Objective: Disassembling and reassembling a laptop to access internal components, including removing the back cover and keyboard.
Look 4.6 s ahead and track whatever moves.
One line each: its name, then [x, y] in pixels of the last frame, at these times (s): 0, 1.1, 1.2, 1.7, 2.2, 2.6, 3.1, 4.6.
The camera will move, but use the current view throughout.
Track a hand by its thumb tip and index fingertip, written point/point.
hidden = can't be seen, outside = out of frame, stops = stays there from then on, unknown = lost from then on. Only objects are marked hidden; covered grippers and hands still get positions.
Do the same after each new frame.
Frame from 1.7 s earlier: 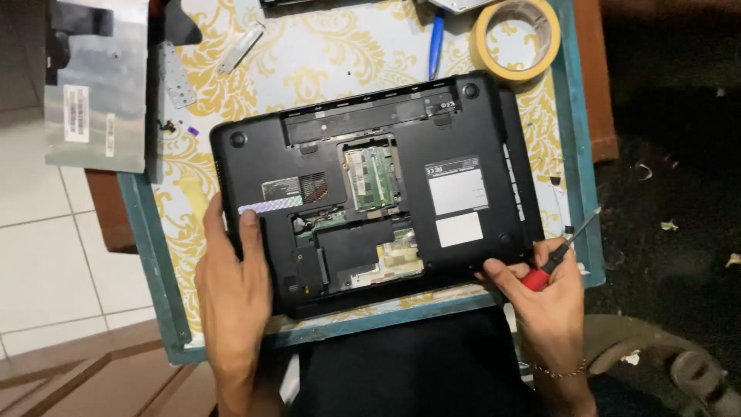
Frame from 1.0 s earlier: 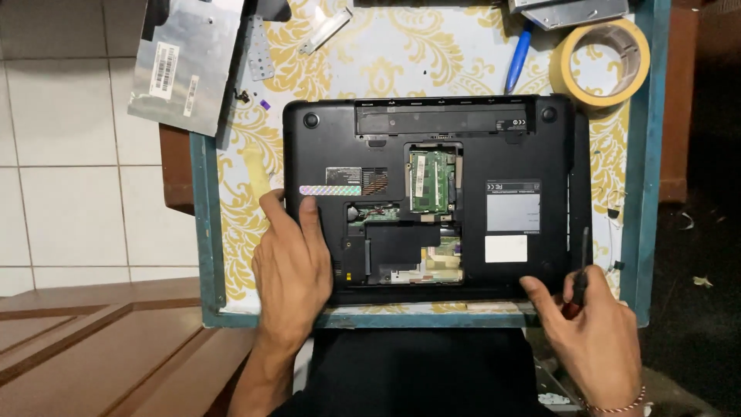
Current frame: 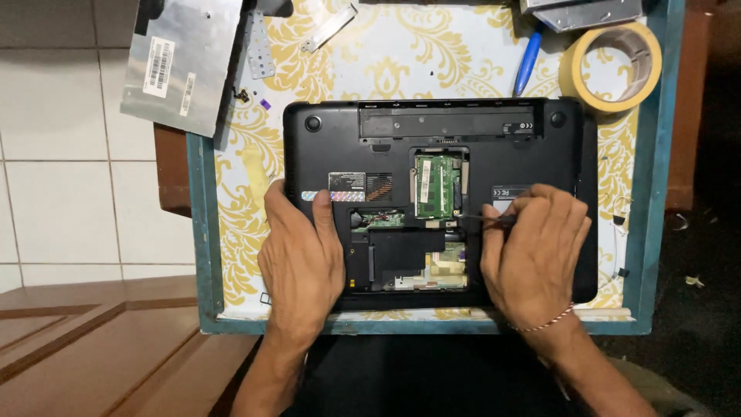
black laptop bottom cover: [433, 199] [437, 203] [439, 204] [439, 204] [443, 201] [441, 202] [439, 202] outside
laptop palmrest chassis with motherboard: [435, 210] [440, 213] [441, 213] [441, 215] [444, 214] [446, 216] [449, 221] [436, 204]
red and black screwdriver: [505, 220] [613, 174] [612, 172] [609, 175] [631, 176] [618, 172] [638, 179] hidden
left hand: [317, 190]/[284, 181] [346, 166]/[280, 137] [335, 169]/[287, 148] [347, 169]/[282, 134] [338, 168]/[281, 127] [318, 161]/[277, 124] [312, 156]/[274, 128] [314, 194]/[298, 191]
right hand: [492, 204]/[517, 221] [562, 168]/[595, 190] [562, 166]/[595, 190] [560, 162]/[595, 195] [577, 158]/[607, 196] [574, 159]/[600, 195] [593, 154]/[612, 198] outside

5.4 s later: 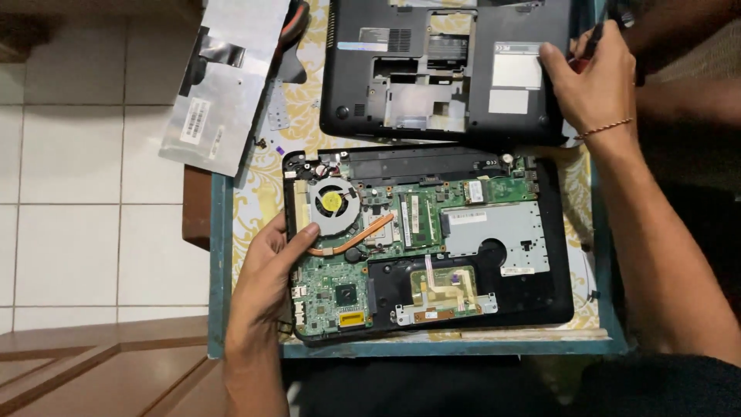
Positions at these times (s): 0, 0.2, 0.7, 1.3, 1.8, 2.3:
laptop palmrest chassis with motherboard: [419, 241] [414, 240] [407, 250] [411, 267] [695, 197] [625, 192]
red and black screwdriver: [594, 38] [572, 103] [419, 288] [455, 318] hidden hidden
left hand: [318, 227]/[322, 201] [315, 228]/[314, 197] [312, 236]/[319, 226] [232, 269]/[338, 212] [611, 329]/[609, 128] [719, 311]/[729, 171]
right hand: [546, 45]/[582, 57] [538, 76]/[569, 81] [395, 294]/[431, 273] [467, 287]/[465, 295] [571, 334]/[600, 300] [644, 298]/[630, 293]

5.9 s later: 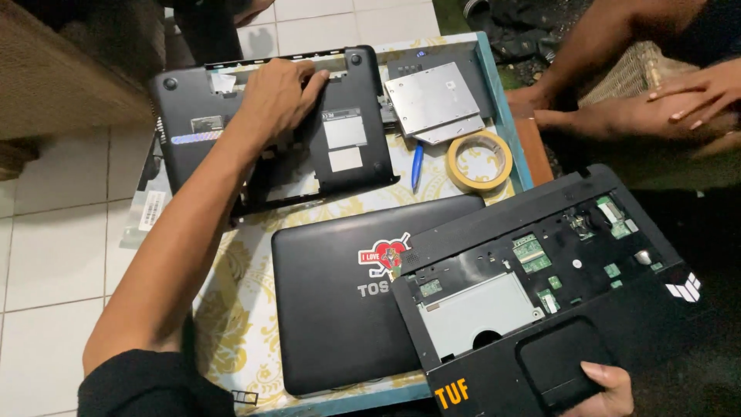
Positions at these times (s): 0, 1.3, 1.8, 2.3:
silver optical drive: [433, 102] [450, 102] [355, 122] [334, 151]
left hand: [326, 71]/[312, 86] [440, 150]/[437, 59] [297, 104]/[367, 104] [314, 164]/[346, 130]

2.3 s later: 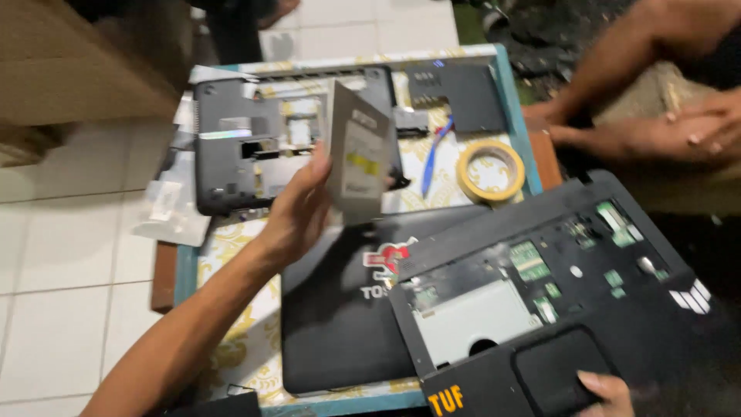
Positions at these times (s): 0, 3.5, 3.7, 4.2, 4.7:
red and black screwdriver: hidden [606, 372] [609, 366] [558, 329] [554, 331]
silver optical drive: [357, 153] [386, 209] stops
left hand: [334, 165]/[366, 135] [377, 265]/[399, 255] [377, 263]/[396, 247] [376, 263]/[381, 236] [380, 266]/[384, 216]

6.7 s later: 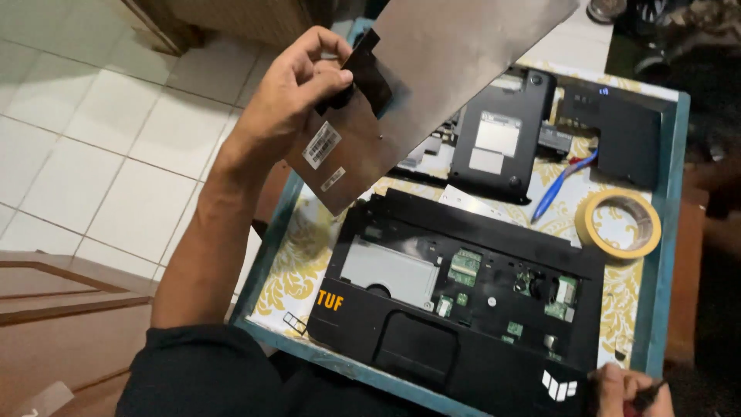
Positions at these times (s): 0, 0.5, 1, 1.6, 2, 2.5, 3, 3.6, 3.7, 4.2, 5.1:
laptop palmrest chassis with motherboard: [457, 303] [456, 288] stops
red and black screwdriver: [648, 395] [617, 321] [562, 273] [505, 339] [552, 325] [594, 287] [561, 347] outside outside outside outside
laptop keyboard with silver backing: [417, 75] [507, 156] [508, 155] [473, 253] [489, 250] [505, 185] [438, 270] [444, 322] [440, 323] [430, 337] [433, 342]
left hand: [351, 72]/[350, 63] [461, 165]/[462, 136] [445, 151]/[474, 131] [424, 221]/[463, 205] [439, 224]/[472, 197] [463, 225]/[474, 193] [338, 169]/[402, 202] [443, 323]/[465, 279] [448, 321]/[466, 284] [450, 267]/[436, 276] [453, 278]/[449, 276]
right hand: [612, 362]/[620, 391] [570, 315]/[598, 329] [502, 252]/[540, 290] [534, 302]/[534, 332] [576, 306]/[564, 293] [531, 272]/[580, 297] outside/[573, 398] [543, 375]/[527, 343] [537, 378]/[523, 346] [539, 390]/[528, 378] [519, 396]/[504, 361]

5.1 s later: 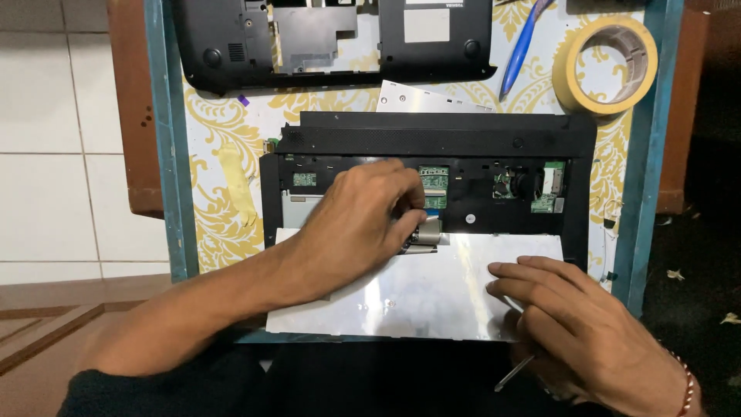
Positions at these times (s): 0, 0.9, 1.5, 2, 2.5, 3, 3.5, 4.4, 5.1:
red and black screwdriver: [518, 370] [518, 367] [517, 367] [514, 364] [513, 360] [499, 346] [457, 294] [437, 294] [438, 292]
laptop keyboard with silver backing: [415, 285] [422, 283] [424, 280] [425, 278] [427, 276] [421, 274] stops
left hand: [419, 212]/[414, 212] [428, 195]/[423, 191] [420, 229]/[442, 207] [410, 237]/[443, 213] [419, 241]/[446, 216] [416, 254]/[445, 221] [420, 252]/[443, 219] [444, 272]/[444, 222] [454, 281]/[447, 216]
right hand: [521, 326]/[497, 290] [516, 319]/[498, 286] [511, 330]/[527, 321] [509, 327]/[522, 316] [509, 322]/[519, 316] [473, 319]/[506, 300] [450, 260]/[475, 270] [435, 271]/[466, 275] [428, 277]/[468, 269]

